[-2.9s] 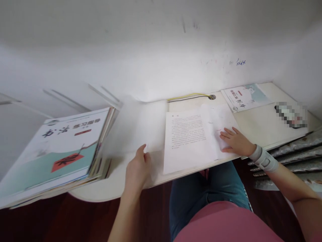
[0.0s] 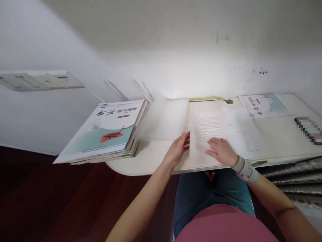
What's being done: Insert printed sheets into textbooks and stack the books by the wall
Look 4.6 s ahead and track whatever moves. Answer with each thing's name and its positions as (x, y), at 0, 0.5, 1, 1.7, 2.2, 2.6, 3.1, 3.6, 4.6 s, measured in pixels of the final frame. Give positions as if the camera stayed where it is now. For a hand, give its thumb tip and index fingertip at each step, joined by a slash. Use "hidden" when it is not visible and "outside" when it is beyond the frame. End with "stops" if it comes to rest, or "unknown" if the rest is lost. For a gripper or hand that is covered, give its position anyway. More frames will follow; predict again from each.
pink history textbook: (221, 138) (223, 132) (235, 138) (235, 138) (235, 137) (235, 137) (231, 137) (234, 135) (230, 134)
clear plastic book cover: (186, 145) (186, 145) (186, 145) (186, 145) (186, 145) (186, 145) (186, 145) (186, 145) (192, 137)
left hand: (187, 133)/(193, 133) (203, 143)/(205, 134) (216, 150)/(211, 137) (223, 149)/(217, 136) (220, 150)/(216, 139) (222, 151)/(217, 137) (242, 132)/(240, 136) (237, 127)/(235, 135) (197, 142)/(198, 139)
right hand: (205, 151)/(206, 143) (221, 129)/(217, 126) (256, 133)/(249, 131) (254, 136)/(254, 129) (256, 133)/(252, 129) (257, 130)/(252, 126) (242, 134)/(236, 123) (246, 134)/(244, 121) (207, 152)/(204, 140)

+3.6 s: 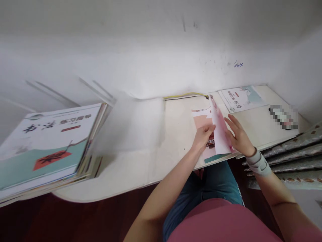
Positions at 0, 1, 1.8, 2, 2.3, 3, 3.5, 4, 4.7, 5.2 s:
pink history textbook: (215, 133) (210, 133) (207, 138) (207, 138) (208, 138) (208, 137) (204, 136) (208, 138) stops
clear plastic book cover: (174, 143) (166, 144) (161, 148) (160, 149) (161, 150) (162, 148) (158, 146) (156, 154) stops
left hand: (216, 125)/(216, 133) (176, 147)/(179, 143) (186, 154)/(185, 147) (186, 154)/(185, 151) (188, 154)/(186, 144) (179, 145)/(178, 136) (181, 149)/(182, 139) (197, 157)/(192, 139) (192, 158)/(190, 140) unknown
right hand: (226, 131)/(222, 118) (188, 155)/(185, 143) (181, 125)/(180, 116) (181, 127)/(181, 122) (181, 130)/(183, 126) (178, 127)/(173, 122) (181, 113)/(178, 108) (194, 123)/(193, 114) (199, 127)/(195, 118) (199, 128)/(195, 118)

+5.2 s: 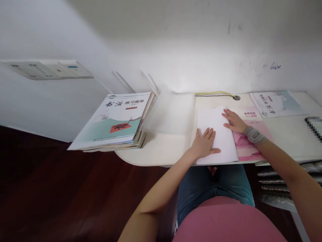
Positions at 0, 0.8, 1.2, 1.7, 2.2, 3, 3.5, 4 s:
pink history textbook: (232, 135) (231, 136) (230, 136) (230, 137) (231, 137) (231, 138) (236, 140) (238, 139)
clear plastic book cover: (193, 136) (193, 136) (193, 136) (193, 136) (193, 136) (187, 146) (227, 127) (242, 140)
right hand: (223, 125)/(221, 115) (223, 128)/(219, 117) (222, 130)/(218, 119) (222, 133)/(217, 124) (223, 134)/(217, 122) (222, 133)/(217, 120) (229, 116)/(217, 108) (255, 122)/(252, 126)

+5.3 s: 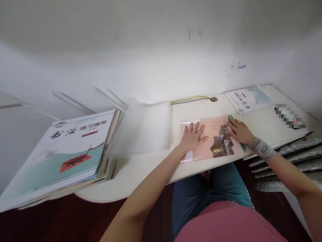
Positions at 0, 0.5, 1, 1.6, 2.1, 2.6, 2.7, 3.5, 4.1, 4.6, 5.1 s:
left hand: (208, 138)/(204, 127) (210, 129)/(206, 120) (205, 127)/(199, 120) (197, 139)/(193, 130) (178, 123)/(174, 119) (186, 125)/(184, 116) (199, 126)/(193, 118) (195, 131)/(193, 125) (178, 126)/(176, 123) (179, 123)/(181, 118) (176, 122)/(177, 124)
right hand: (226, 134)/(225, 125) (207, 126)/(207, 119) (217, 124)/(216, 116) (228, 131)/(226, 123) (228, 113)/(229, 115) (229, 114)/(226, 112) (229, 114)/(226, 112) (216, 128)/(214, 121) (214, 124)/(214, 122) (211, 120)/(208, 117) (215, 117)/(216, 120)

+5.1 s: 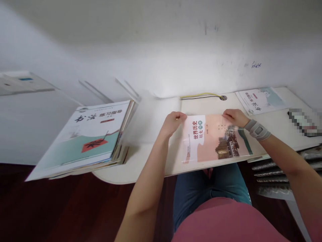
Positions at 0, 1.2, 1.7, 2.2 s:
left hand: (185, 117)/(186, 119) (189, 121)/(188, 122) (212, 125)/(208, 120) (199, 125)/(196, 120)
right hand: (223, 115)/(224, 118) (232, 115)/(236, 117) (230, 115)/(230, 115) (227, 125)/(226, 117)

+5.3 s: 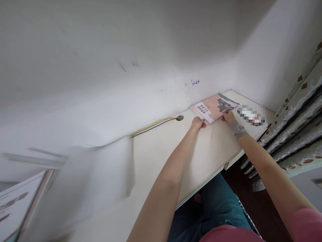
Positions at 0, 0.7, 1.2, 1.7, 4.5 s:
pink history textbook: (214, 108) (208, 113) stops
clear plastic book cover: (214, 108) (208, 113) stops
clear plastic book cover: (88, 185) (88, 185) (86, 195) (124, 181) (171, 170)
left hand: (206, 118)/(204, 118) (123, 180)/(121, 172) (122, 205)/(125, 205) (127, 188)/(127, 172) unknown
right hand: (221, 112)/(222, 112) (168, 161)/(164, 159) (163, 181)/(157, 179) (151, 184)/(155, 161) (209, 151)/(206, 144)

